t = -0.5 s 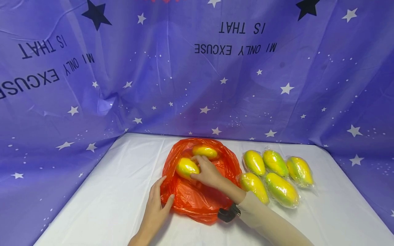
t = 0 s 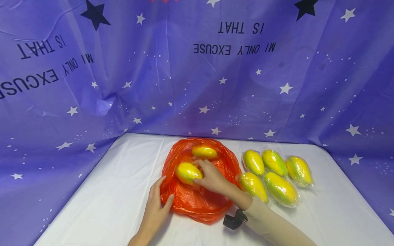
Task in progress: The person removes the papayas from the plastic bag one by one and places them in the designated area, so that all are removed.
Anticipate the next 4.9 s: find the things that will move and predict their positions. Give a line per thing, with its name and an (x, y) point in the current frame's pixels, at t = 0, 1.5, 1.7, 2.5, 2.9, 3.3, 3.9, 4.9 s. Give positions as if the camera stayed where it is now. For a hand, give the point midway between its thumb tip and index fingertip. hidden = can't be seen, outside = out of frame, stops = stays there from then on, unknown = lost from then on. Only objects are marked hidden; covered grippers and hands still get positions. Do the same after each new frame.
yellow papaya in clear wrap: (190, 174) (216, 172) (219, 172) (236, 174) (246, 174) (257, 174) (273, 177) (306, 182)
right hand: (191, 173) (220, 174) (223, 174) (241, 175) (253, 176) (263, 176) (280, 179) (313, 186)

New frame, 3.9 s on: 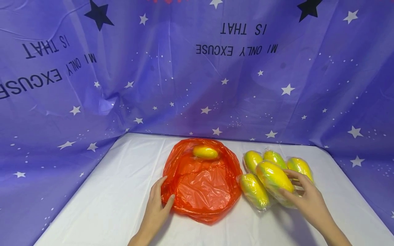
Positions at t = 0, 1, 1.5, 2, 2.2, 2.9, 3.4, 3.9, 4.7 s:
yellow papaya in clear wrap: (275, 178) (307, 183) (311, 188) (311, 192) (311, 193) (311, 196) (311, 196) (312, 198) (313, 199)
right hand: (282, 180) (315, 187) (320, 190) (320, 193) (320, 195) (319, 196) (318, 197) (318, 197) (313, 187)

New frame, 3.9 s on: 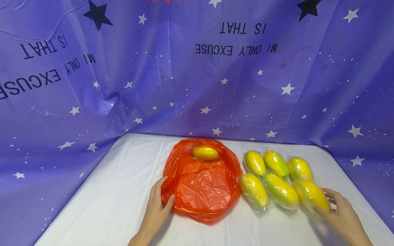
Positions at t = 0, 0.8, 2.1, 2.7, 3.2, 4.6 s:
right hand: (318, 197) (313, 187) (245, 163) (225, 157) (212, 152) (207, 151)

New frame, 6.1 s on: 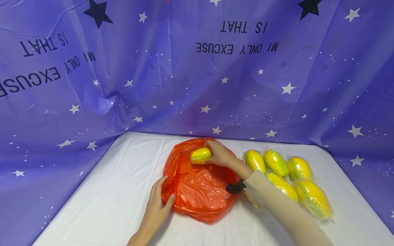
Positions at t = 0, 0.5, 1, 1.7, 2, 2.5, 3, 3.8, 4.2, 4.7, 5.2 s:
yellow papaya in clear wrap: (201, 155) (202, 159) (205, 160) (213, 159) (220, 158) (231, 159) (242, 160) (266, 162) (281, 166) (302, 165) hidden
right hand: (204, 156) (203, 158) (207, 159) (215, 157) (222, 156) (234, 156) (245, 157) (268, 160) (283, 164) (306, 162) unknown

